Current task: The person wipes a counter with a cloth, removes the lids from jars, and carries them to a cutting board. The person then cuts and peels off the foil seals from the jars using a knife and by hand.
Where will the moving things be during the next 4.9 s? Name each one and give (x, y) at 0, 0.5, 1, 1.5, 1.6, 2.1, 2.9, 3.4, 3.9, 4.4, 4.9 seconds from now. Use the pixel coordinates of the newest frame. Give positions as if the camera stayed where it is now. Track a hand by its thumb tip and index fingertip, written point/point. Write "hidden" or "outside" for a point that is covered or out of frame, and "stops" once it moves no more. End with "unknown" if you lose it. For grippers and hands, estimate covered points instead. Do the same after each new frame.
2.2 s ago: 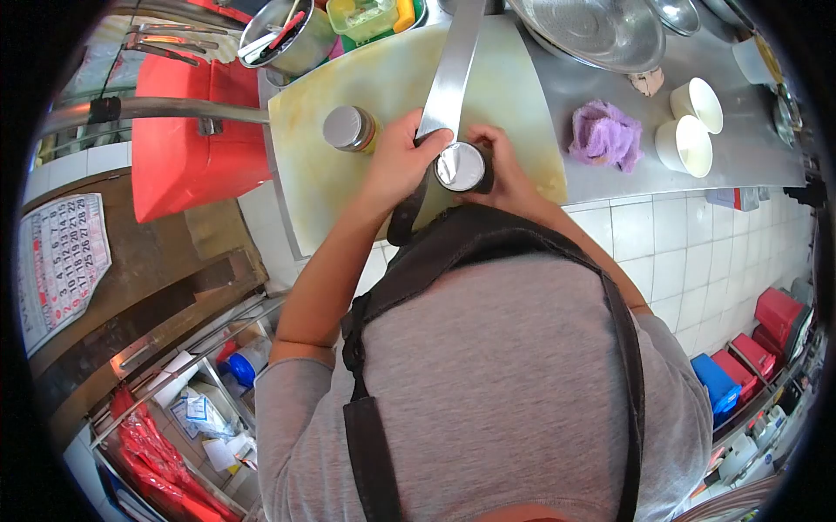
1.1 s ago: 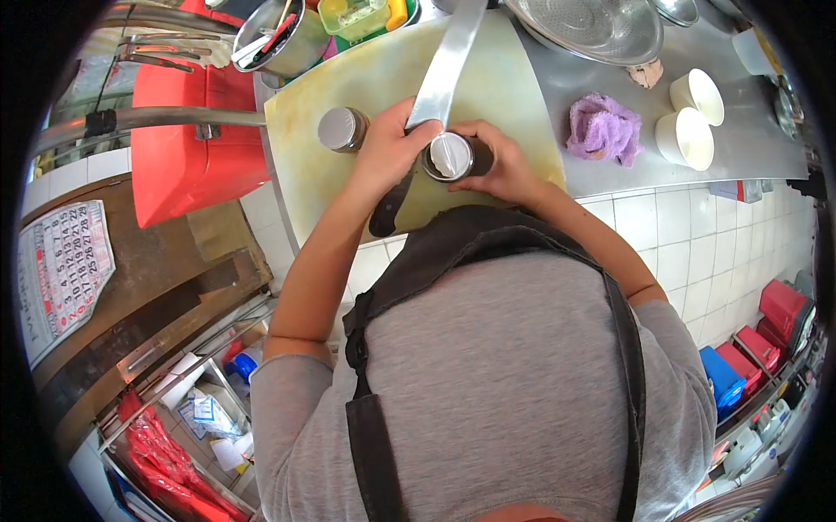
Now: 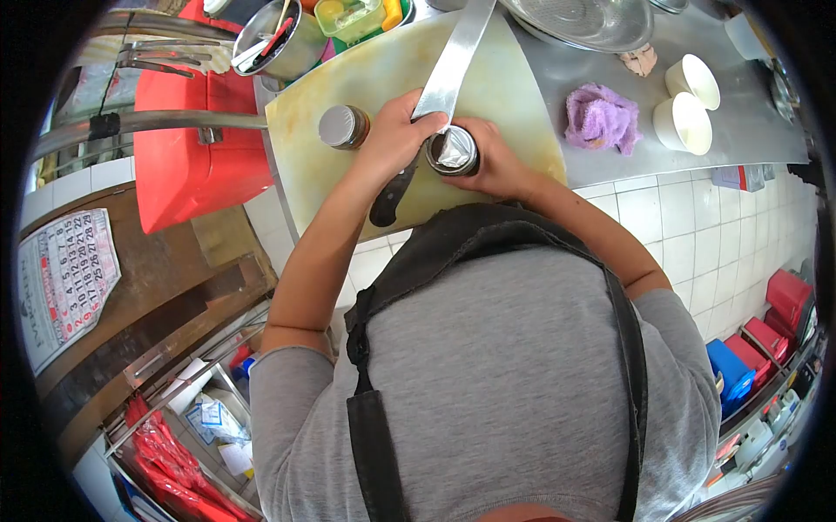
large black-handled chef's knife: (438, 97) (437, 97) (450, 98) (444, 101) (446, 100) (433, 104) (440, 101) (453, 97) (404, 115) stops
round silver foil seal: (455, 147) (457, 147) (465, 148) (466, 148) (466, 148) (465, 151) (463, 152) (465, 150) (463, 149) (461, 151) (479, 132)
left hand: (444, 117)/(445, 108) (442, 119)/(444, 113) (455, 123)/(457, 109) (451, 123)/(451, 123) (452, 122)/(451, 122) (441, 127)/(440, 126) (448, 123)/(447, 113) (462, 115)/(464, 110) (408, 134)/(404, 132) (450, 182)/(433, 131) (461, 189)/(443, 135)
right hand: (450, 180)/(444, 122) (446, 180)/(451, 123) (468, 186)/(450, 127) (452, 186)/(462, 125) (454, 184)/(461, 126) (455, 183)/(459, 128) (450, 184)/(456, 128) (452, 183)/(458, 128) (479, 151)/(485, 126) (471, 137)/(475, 134) (480, 133)/(477, 132)

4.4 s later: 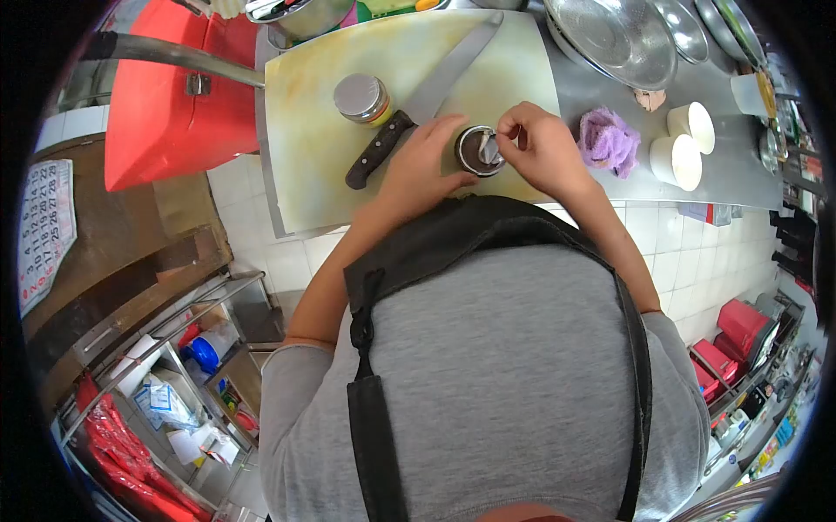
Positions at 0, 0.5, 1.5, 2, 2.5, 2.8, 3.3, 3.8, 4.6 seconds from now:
yellow-labelled glass jar of brown paste: (478, 151) (482, 154) (485, 156) (486, 154) (488, 153) (490, 154) (489, 154) (479, 143) (470, 136)
round silver foil seal: (489, 147) (508, 132) (516, 125) (512, 118) (512, 115) (518, 124) (519, 120) (573, 99) (569, 120)
large perforated steel strainer bowl: (611, 34) (611, 34) (611, 34) (611, 34) (611, 34) (611, 34) (611, 34) (611, 34) (617, 10)
left hand: (470, 176)/(465, 121) (479, 185)/(471, 128) (492, 185)/(481, 124) (495, 181)/(484, 129) (497, 176)/(483, 128) (497, 174)/(483, 127) (497, 172)/(480, 126) (493, 163)/(466, 120) (440, 181)/(403, 126)
right hand: (502, 136)/(506, 135) (508, 134)/(504, 132) (526, 115)/(522, 121) (518, 106)/(517, 109) (520, 101)/(519, 103) (537, 121)/(534, 122) (491, 135)/(498, 125) (540, 92)/(546, 91) (593, 52)/(596, 37)

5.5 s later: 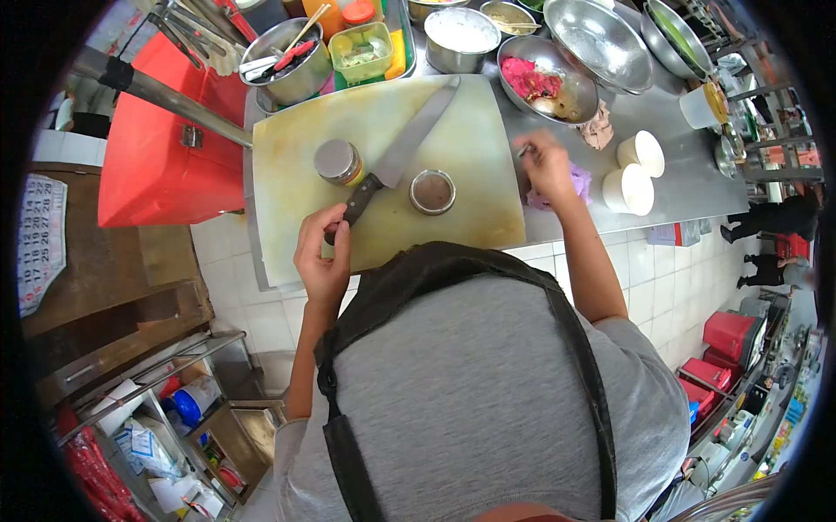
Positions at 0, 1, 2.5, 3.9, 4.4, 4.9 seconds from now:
large black-handled chef's knife: (392, 164) (392, 164) (342, 192) (359, 180) (377, 170) (362, 173)
yellow-labelled glass jar of brown paste: (340, 163) (335, 162) (394, 219) (395, 220) (395, 220) (400, 208)
round silver foil seal: (334, 158) (330, 156) (391, 217) (392, 217) (393, 217) (395, 205)
left hand: (343, 223)/(341, 207) (361, 177)/(326, 149) (349, 212)/(346, 217) (366, 199)/(356, 202) (377, 191)/(370, 188) (369, 196)/(364, 197)
right hand: (527, 153)/(518, 140) (492, 209)/(505, 152) (382, 243)/(393, 193) (383, 242)/(391, 195) (390, 244)/(389, 195) (390, 239)/(402, 183)

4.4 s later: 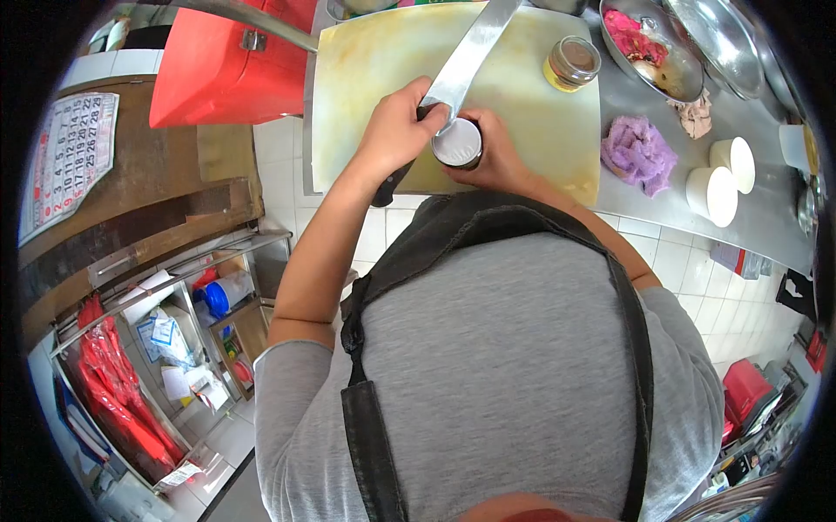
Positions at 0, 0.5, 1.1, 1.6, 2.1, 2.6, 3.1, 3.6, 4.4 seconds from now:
large black-handled chef's knife: (448, 89) (430, 89) (452, 77) (452, 74) (447, 72) (453, 66) (465, 61) (481, 62) (434, 86)
yellow-labelled glass jar of brown paste: (458, 145) (465, 134) (468, 130) (474, 123) (472, 117) (475, 112) (481, 113) stops
round silver foil seal: (456, 141) (460, 128) (466, 126) (475, 117) (474, 110) (477, 106) (486, 103) (502, 96) (509, 95)
left hand: (443, 109)/(436, 105) (433, 113)/(427, 113) (451, 96)/(446, 95) (448, 93)/(443, 94) (445, 93)/(443, 87) (453, 86)/(453, 83) (460, 82)/(462, 78) (472, 87)/(476, 76) (415, 113)/(412, 90)
right hand: (447, 169)/(456, 117) (448, 164)/(473, 107) (474, 156)/(463, 98) (462, 147)/(469, 92) (460, 141)/(472, 87) (467, 146)/(482, 83) (475, 145)/(480, 80) (474, 147)/(474, 89) (519, 92)/(510, 94)

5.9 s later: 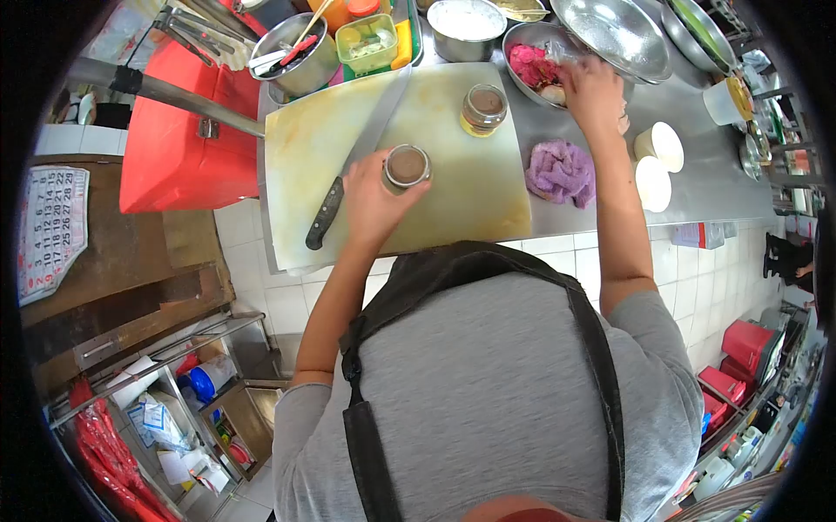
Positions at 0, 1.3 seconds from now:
left hand: (424, 187)/(395, 152) (427, 207)/(370, 162)
right hand: (569, 77)/(570, 61) (472, 143)/(505, 87)

